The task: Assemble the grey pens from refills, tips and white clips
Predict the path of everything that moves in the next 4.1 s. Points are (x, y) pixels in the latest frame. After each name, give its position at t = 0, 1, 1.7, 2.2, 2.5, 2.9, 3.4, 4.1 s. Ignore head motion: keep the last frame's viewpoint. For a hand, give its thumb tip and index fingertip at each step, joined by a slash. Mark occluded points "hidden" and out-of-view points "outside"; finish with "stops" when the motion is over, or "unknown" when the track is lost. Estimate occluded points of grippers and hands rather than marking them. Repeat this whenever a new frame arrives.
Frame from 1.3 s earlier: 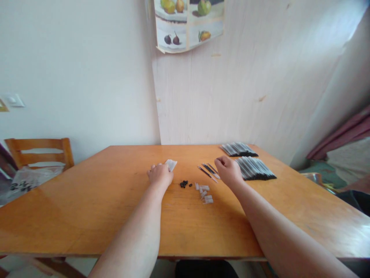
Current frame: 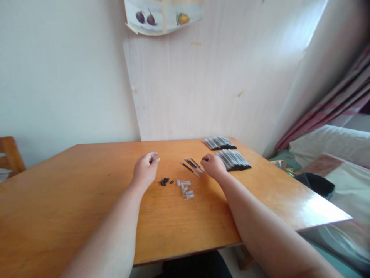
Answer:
translucent grey pen barrel: (154, 158) (165, 159) (170, 163) (170, 164) (171, 166) stops
black ink refill: hidden (200, 155) (195, 152) (193, 156) (191, 158) (187, 161) (188, 161) (177, 165)
left hand: (159, 159)/(158, 155) (167, 161)/(169, 158) (172, 164)/(175, 161) (173, 167)/(174, 165) (174, 167)/(175, 167) (176, 169)/(177, 168) stops
right hand: (203, 163)/(203, 164) (205, 161)/(205, 164) (206, 149)/(205, 149) (205, 150)/(204, 151) (202, 151)/(202, 153) (199, 153)/(197, 154) (199, 152)/(197, 152) (191, 163)/(189, 165)

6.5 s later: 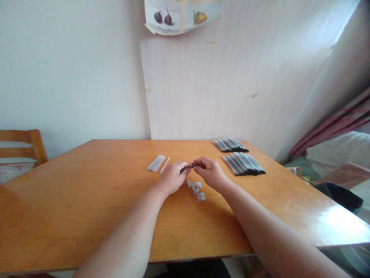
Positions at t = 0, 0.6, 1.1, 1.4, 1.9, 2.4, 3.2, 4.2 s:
translucent grey pen barrel: (184, 168) (185, 169) (186, 171) (186, 171) (186, 171) (186, 170) (184, 163) (185, 160)
left hand: (190, 170)/(193, 169) (191, 170)/(194, 170) (192, 172)/(196, 173) (193, 172)/(198, 173) (192, 171)/(196, 172) (192, 171)/(196, 172) (184, 156)/(183, 156) (171, 153)/(171, 153)
right hand: (195, 169)/(192, 167) (195, 168)/(194, 167) (194, 166)/(199, 174) (196, 162)/(198, 176) (195, 166)/(198, 173) (196, 167)/(198, 170) (187, 175)/(188, 175) (193, 169)/(195, 165)

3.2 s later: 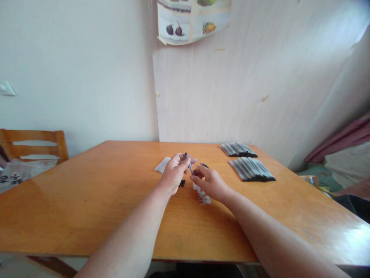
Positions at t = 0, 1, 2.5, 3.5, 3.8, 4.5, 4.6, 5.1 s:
translucent grey pen barrel: (190, 165) (191, 163) (192, 168) (205, 163) (208, 164) (213, 162) stops
clear white pen cap with clip: (195, 186) (195, 186) (195, 186) (195, 186) (195, 186) (195, 186) (195, 187) (190, 169)
left hand: (190, 158)/(190, 159) (178, 156)/(178, 155) (187, 159)/(189, 158) (187, 175)/(186, 175) (184, 177)/(185, 176) (193, 190)/(198, 187) (194, 189)/(198, 187) (190, 174)/(194, 173)
right hand: (192, 178)/(194, 178) (199, 171)/(200, 168) (197, 175)/(195, 182) (204, 164)/(204, 168) (207, 164)/(208, 167) (212, 161)/(213, 164) stops

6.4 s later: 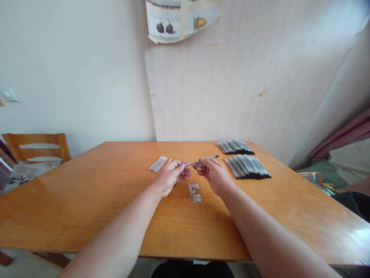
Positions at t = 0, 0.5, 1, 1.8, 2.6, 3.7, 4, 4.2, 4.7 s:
translucent grey pen barrel: (202, 161) (202, 162) (203, 162) (201, 162) (190, 162) (197, 155) (212, 148) (229, 146) hidden
clear white pen cap with clip: (184, 165) (185, 166) (185, 166) (185, 165) (177, 162) (187, 147) (203, 140) (220, 138) hidden
left hand: (186, 165)/(187, 166) (186, 165)/(186, 169) (187, 165)/(187, 169) (187, 164)/(186, 168) (177, 159)/(177, 162) (176, 162)/(176, 158) (178, 163)/(179, 161) stops
right hand: (201, 159)/(200, 162) (200, 160)/(198, 164) (201, 160)/(200, 165) (199, 160)/(197, 165) (206, 161)/(204, 163) (206, 162)/(207, 168) (219, 155)/(221, 161) (237, 155)/(238, 159) (259, 166)/(261, 171)

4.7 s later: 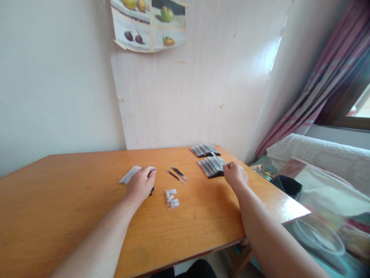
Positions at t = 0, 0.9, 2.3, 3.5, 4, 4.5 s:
translucent grey pen barrel: hidden hidden hidden (142, 175) (137, 161) (133, 164)
left hand: (155, 172)/(157, 172) (155, 172)/(157, 172) (149, 168)/(150, 167) (138, 182)/(136, 182) (137, 168)/(140, 166) (137, 166)/(138, 161)
right hand: (224, 166)/(226, 170) (229, 168)/(228, 172) (224, 166)/(221, 170) (190, 166)/(191, 173) (186, 178)/(185, 179) (184, 183)/(187, 184)

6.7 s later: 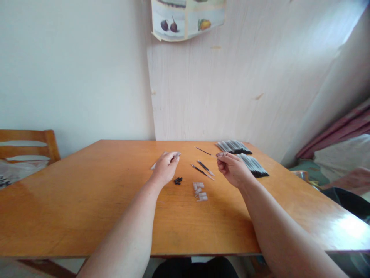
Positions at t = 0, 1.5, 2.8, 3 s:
translucent grey pen barrel: (175, 158) (186, 168) (177, 158) (176, 158)
black ink refill: (208, 153) (196, 166) hidden hidden
left hand: (179, 158)/(181, 156) (189, 171)/(195, 168) (182, 159)/(184, 155) (182, 159)/(184, 156)
right hand: (219, 159)/(220, 158) (215, 159)/(218, 162) (189, 180)/(184, 178) (189, 180)/(183, 179)

